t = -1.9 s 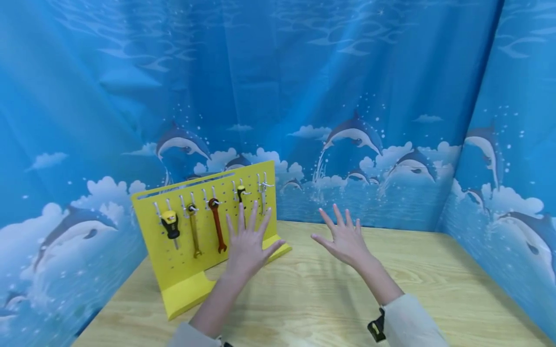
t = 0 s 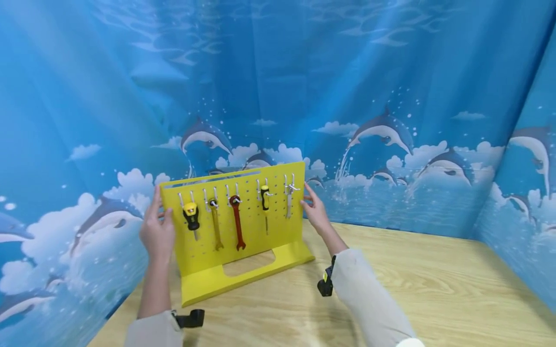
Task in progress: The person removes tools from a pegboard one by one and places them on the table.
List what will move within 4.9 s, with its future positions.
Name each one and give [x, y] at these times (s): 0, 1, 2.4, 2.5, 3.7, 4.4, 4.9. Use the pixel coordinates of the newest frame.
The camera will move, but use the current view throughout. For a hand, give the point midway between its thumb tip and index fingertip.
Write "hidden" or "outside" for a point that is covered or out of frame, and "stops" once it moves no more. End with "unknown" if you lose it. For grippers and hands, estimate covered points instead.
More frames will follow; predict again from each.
yellow pegboard stand: [241, 231] [247, 232] [253, 238] stops
left hand: [161, 195] [171, 189] [184, 183] [184, 182] [183, 184] [182, 189] [185, 199]
right hand: [302, 191] [315, 206] [325, 223] [325, 223] [326, 224] [329, 225] [296, 228]

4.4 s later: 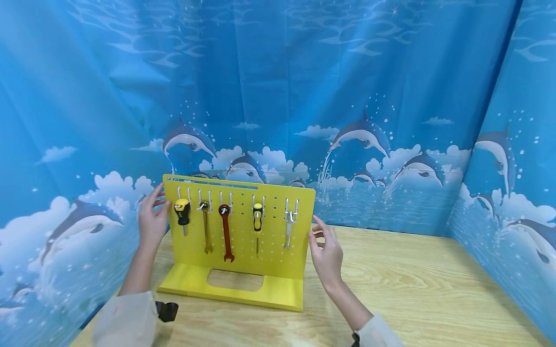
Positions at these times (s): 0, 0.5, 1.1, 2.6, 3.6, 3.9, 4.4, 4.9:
stubby black and yellow screwdriver: [183, 215] [183, 215] [183, 215] [181, 217] [177, 219] [187, 219] [221, 225] [257, 235]
left hand: [164, 191] [167, 201] [172, 207] [177, 205] [173, 206] [184, 205] [219, 212] [255, 224]
right hand: [311, 225] [278, 228] [198, 233] [179, 239] [175, 241] [186, 242] [219, 247] [255, 259]

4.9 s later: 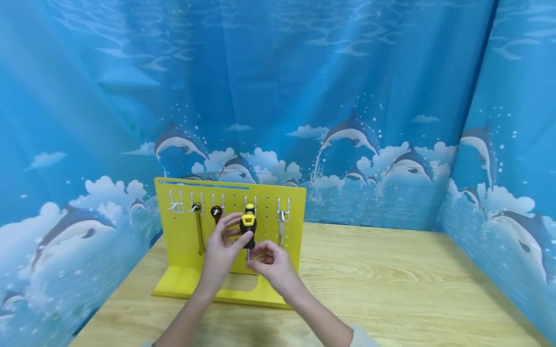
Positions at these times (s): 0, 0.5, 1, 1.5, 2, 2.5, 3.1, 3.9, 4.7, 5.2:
stubby black and yellow screwdriver: [248, 234] [281, 248] [305, 257] [317, 263] [319, 269] [318, 277] [321, 283] [319, 286] stops
left hand: [246, 224] [280, 238] [304, 248] [315, 252] [317, 260] [316, 269] [319, 275] stops
right hand: [247, 259] [280, 271] [304, 280] [316, 285] [320, 290] [320, 298] stops

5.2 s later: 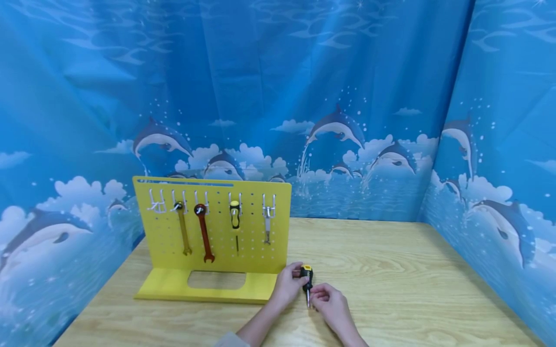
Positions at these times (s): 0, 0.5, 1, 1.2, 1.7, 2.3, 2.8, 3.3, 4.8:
left hand: [305, 272] [306, 272] [307, 271] [308, 267] [292, 253] [239, 241] [195, 231] [177, 225] [177, 225]
right hand: [310, 296] [310, 295] [310, 290] [309, 286] [298, 271] [254, 256] [215, 247] [188, 243] [185, 255]

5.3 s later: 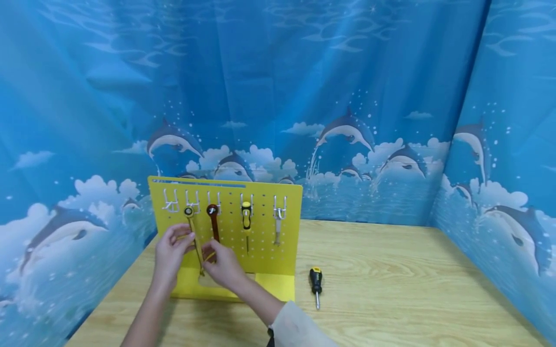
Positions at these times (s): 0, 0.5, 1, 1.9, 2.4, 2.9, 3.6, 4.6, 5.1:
gold combination wrench: [195, 242] [207, 243] [236, 248] [283, 260] [305, 262] [320, 263] [330, 264] [332, 271] [328, 274]
left hand: [190, 230] [203, 232] [232, 237] [280, 248] [302, 249] [317, 248] [326, 242] [329, 244] [325, 249]
right hand: [201, 259] [211, 262] [236, 269] [282, 280] [302, 283] [318, 284] [330, 283] [332, 286] [330, 290]

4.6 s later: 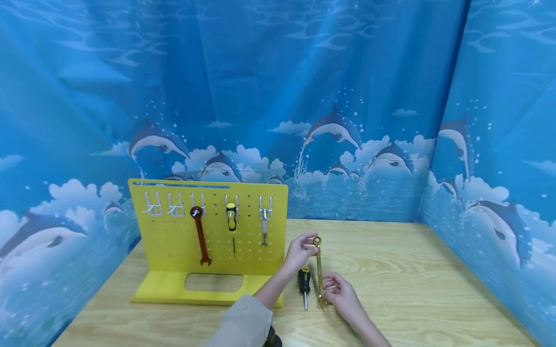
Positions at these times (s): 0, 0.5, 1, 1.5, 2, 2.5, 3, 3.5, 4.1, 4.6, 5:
gold combination wrench: [320, 271] [316, 273] [316, 276] [317, 277] [317, 278] [315, 278] [314, 279] [305, 288] stops
left hand: [317, 243] [314, 248] [314, 253] [314, 256] [313, 259] [312, 259] [312, 256] [319, 249] [306, 248] [269, 246] [225, 239]
right hand: [321, 286] [318, 290] [318, 293] [319, 295] [320, 296] [318, 297] [320, 292] [326, 281] [316, 264] [280, 258] [244, 260]

